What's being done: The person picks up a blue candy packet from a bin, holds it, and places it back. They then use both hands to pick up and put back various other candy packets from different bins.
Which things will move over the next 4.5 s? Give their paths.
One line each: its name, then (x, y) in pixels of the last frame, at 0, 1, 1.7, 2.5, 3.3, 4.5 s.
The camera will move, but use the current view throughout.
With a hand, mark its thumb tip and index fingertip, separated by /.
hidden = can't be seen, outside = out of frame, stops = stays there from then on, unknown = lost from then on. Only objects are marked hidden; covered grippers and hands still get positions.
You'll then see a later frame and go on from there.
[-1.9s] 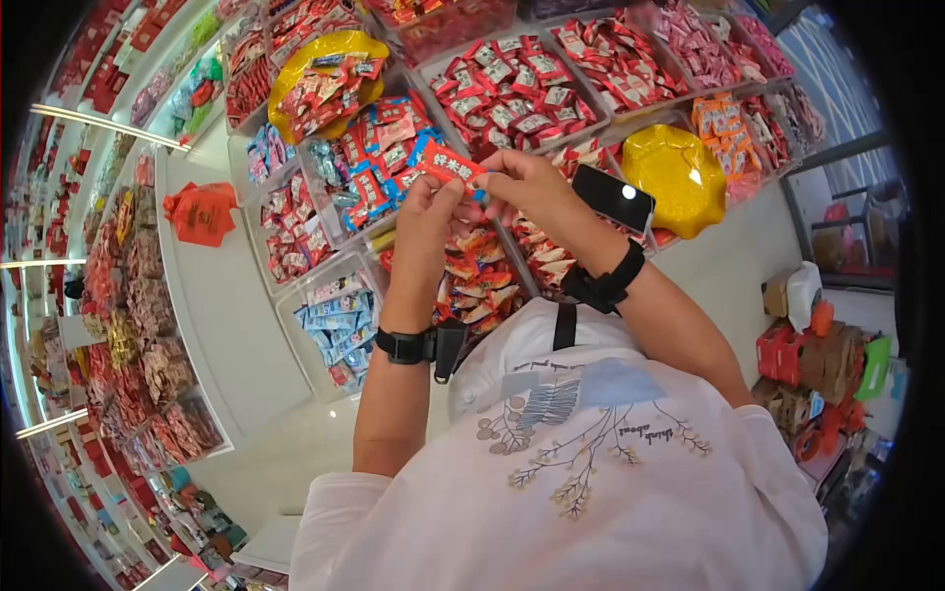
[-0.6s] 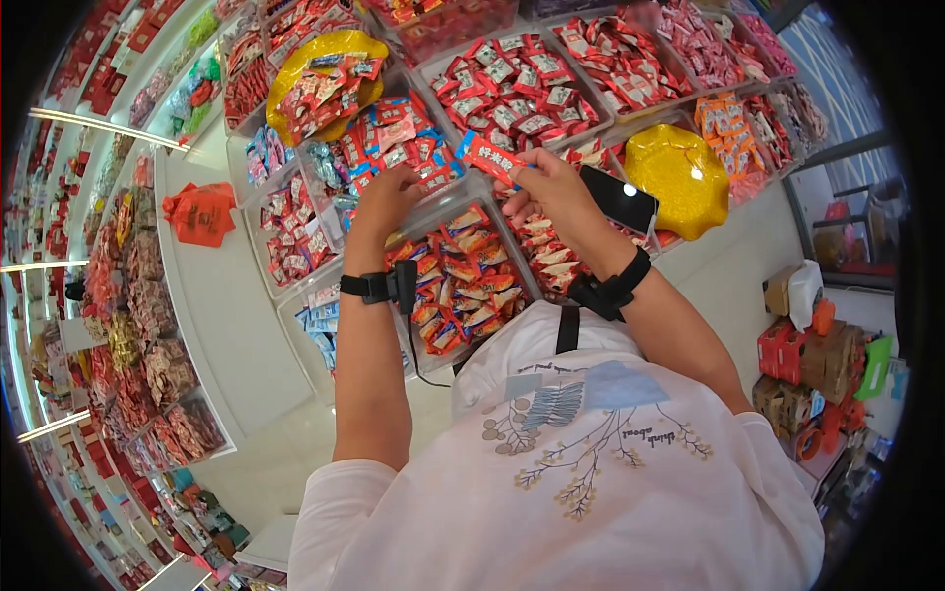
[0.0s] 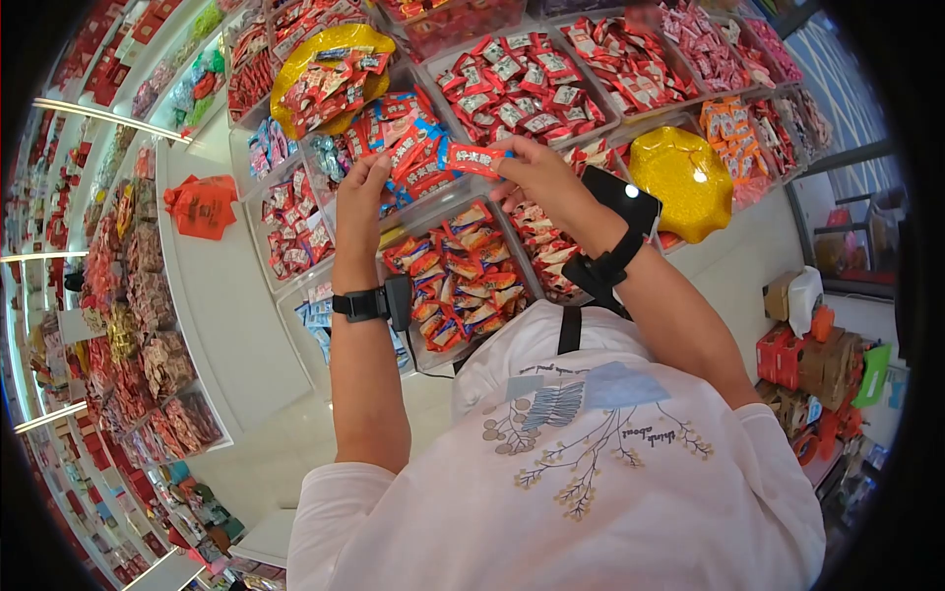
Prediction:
red and blue candy packet: (474, 158) (449, 120) (465, 113) stops
red and blue candy packet: (409, 151) (432, 137) hidden hidden hidden hidden
red and blue candy packet: hidden hidden (392, 154) (394, 148) (446, 130) hidden
left hand: (383, 157)/(391, 158) (390, 157)/(388, 158) (411, 182)/(396, 173) (379, 159)/(378, 151) (445, 133)/(437, 129) (342, 174)/(322, 165)
right hand: (495, 161)/(486, 160) (455, 124)/(461, 115) (480, 108)/(484, 99) (477, 111)/(475, 100) (463, 114)/(467, 109) (465, 113)/(478, 108)

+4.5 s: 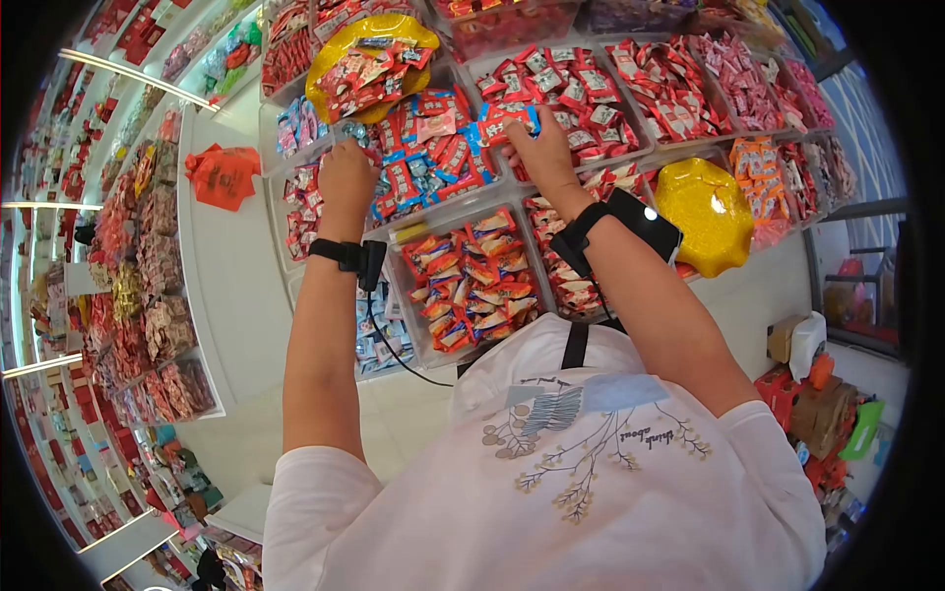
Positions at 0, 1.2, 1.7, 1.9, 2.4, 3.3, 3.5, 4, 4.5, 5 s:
left hand: (371, 164)/(353, 152) (422, 131)/(411, 122) (371, 160)/(369, 155) (377, 149)/(376, 145) (411, 178)/(385, 168) (412, 180)/(391, 158) (416, 179)/(396, 159) (458, 120)/(444, 123) (443, 113)/(426, 113) (421, 118)/(420, 109)

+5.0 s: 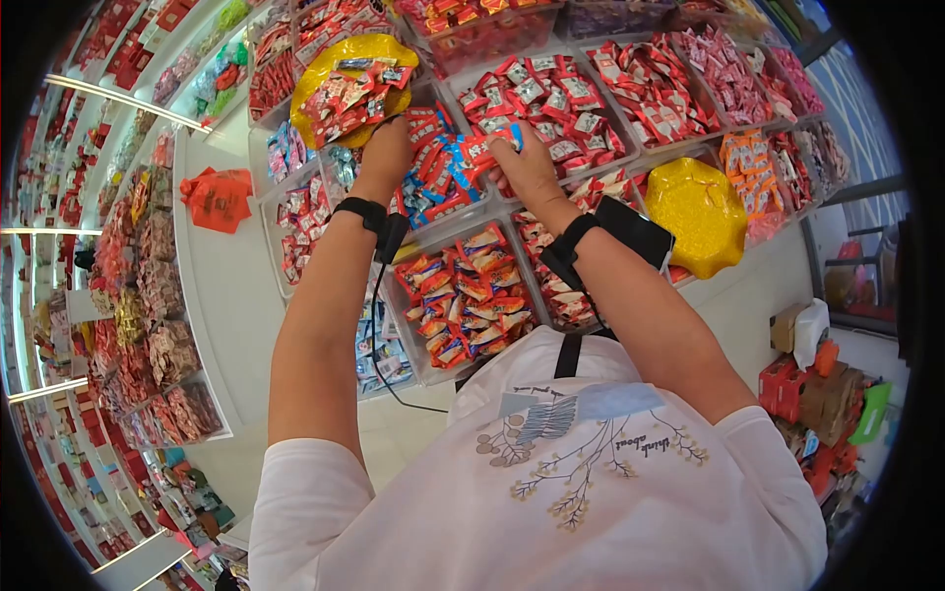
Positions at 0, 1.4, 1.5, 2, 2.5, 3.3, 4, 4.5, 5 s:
left hand: (405, 139)/(404, 129) (427, 167)/(418, 161) (427, 165)/(418, 158) (422, 151)/(409, 135) (420, 150)/(410, 128) (422, 150)/(422, 129) (413, 148)/(411, 131) (417, 159)/(409, 138) (420, 154)/(410, 133)

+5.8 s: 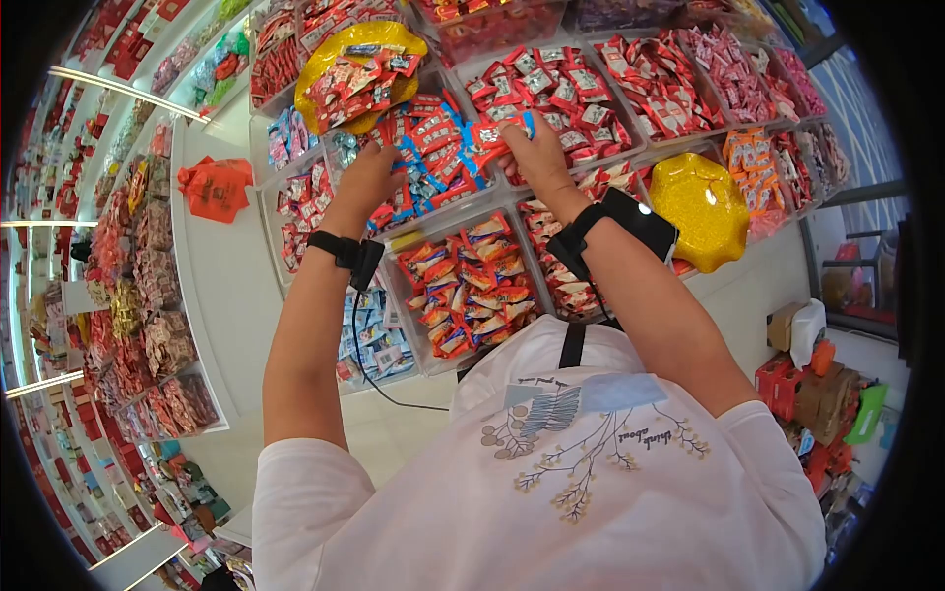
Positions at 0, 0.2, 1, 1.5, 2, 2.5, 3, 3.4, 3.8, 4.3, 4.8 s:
red and blue candy packet: (501, 131) (499, 133) (501, 131) (498, 132) (498, 129) (499, 128) (524, 121) (518, 129) stops
left hand: (403, 179)/(397, 158) (404, 177)/(395, 165) (380, 161)/(379, 158) (397, 147)/(396, 147) (410, 152)/(409, 154) (438, 170)/(425, 149) (437, 172)/(422, 148) (435, 159)/(433, 140) (450, 198)/(447, 185) (441, 199)/(439, 186) (390, 163)/(384, 158)
right hand: (500, 124)/(504, 125) (500, 123)/(505, 125) (501, 123)/(505, 126) (499, 124)/(505, 127) (503, 119)/(506, 124) (500, 122)/(509, 123) (525, 115)/(544, 106) (520, 130)/(540, 115) (528, 128)/(544, 114) (536, 121)/(541, 97) (454, 172)/(443, 157)

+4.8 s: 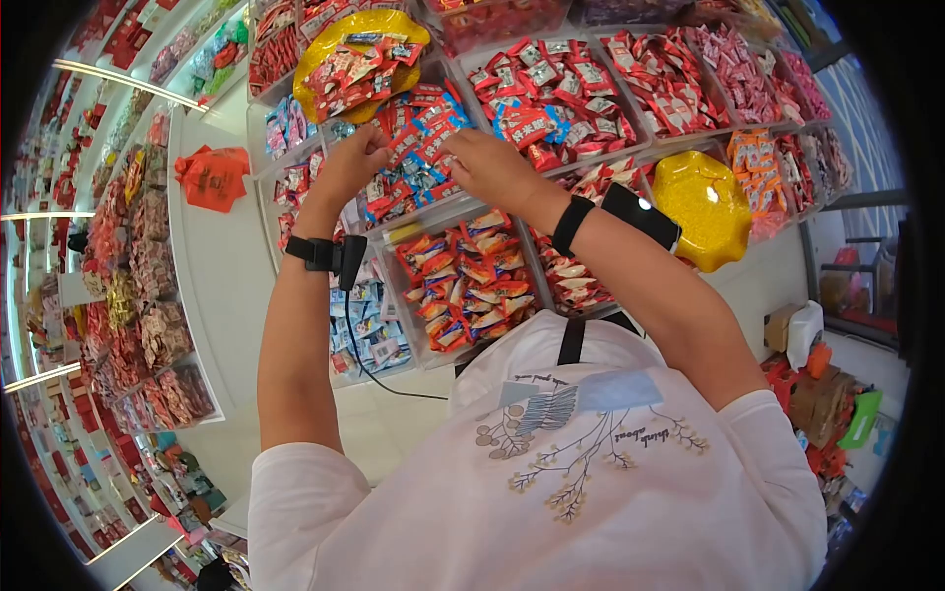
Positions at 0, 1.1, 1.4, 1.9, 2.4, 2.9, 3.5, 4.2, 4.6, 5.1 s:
red and blue candy packet: hidden hidden hidden hidden hidden hidden (389, 170) (398, 164) (402, 156) (407, 151)
left hand: (390, 153)/(384, 148) (364, 144)/(359, 133) (377, 171)/(374, 164) (377, 190)/(382, 175) (403, 197)/(395, 180) (405, 193)/(395, 182) (379, 178)/(371, 169) (382, 158)/(378, 159) (418, 178)/(386, 166) (413, 165)/(388, 165)

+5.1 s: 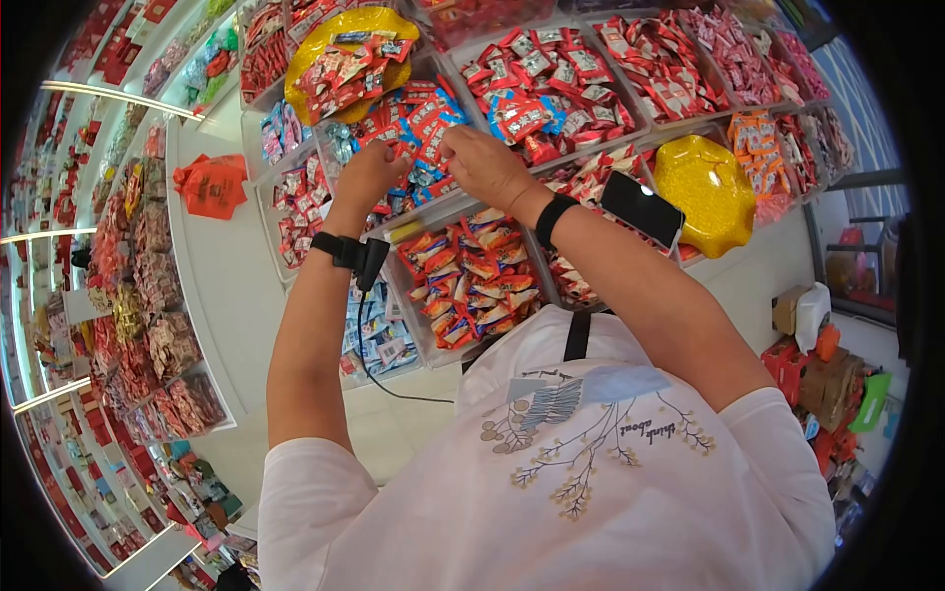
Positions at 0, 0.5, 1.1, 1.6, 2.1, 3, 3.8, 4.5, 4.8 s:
left hand: (409, 163)/(385, 165) (391, 147)/(384, 137) (393, 165)/(390, 141) (387, 161)/(383, 136) (367, 176)/(360, 171) (424, 194)/(424, 184) (440, 188)/(437, 179) (435, 169)/(428, 162) (435, 167)/(425, 157)
right hand: (453, 156)/(451, 150) (454, 156)/(451, 150) (454, 156)/(452, 149) (455, 154)/(452, 150) (458, 154)/(452, 149) (465, 136)/(459, 125) (468, 123)/(463, 118) stops

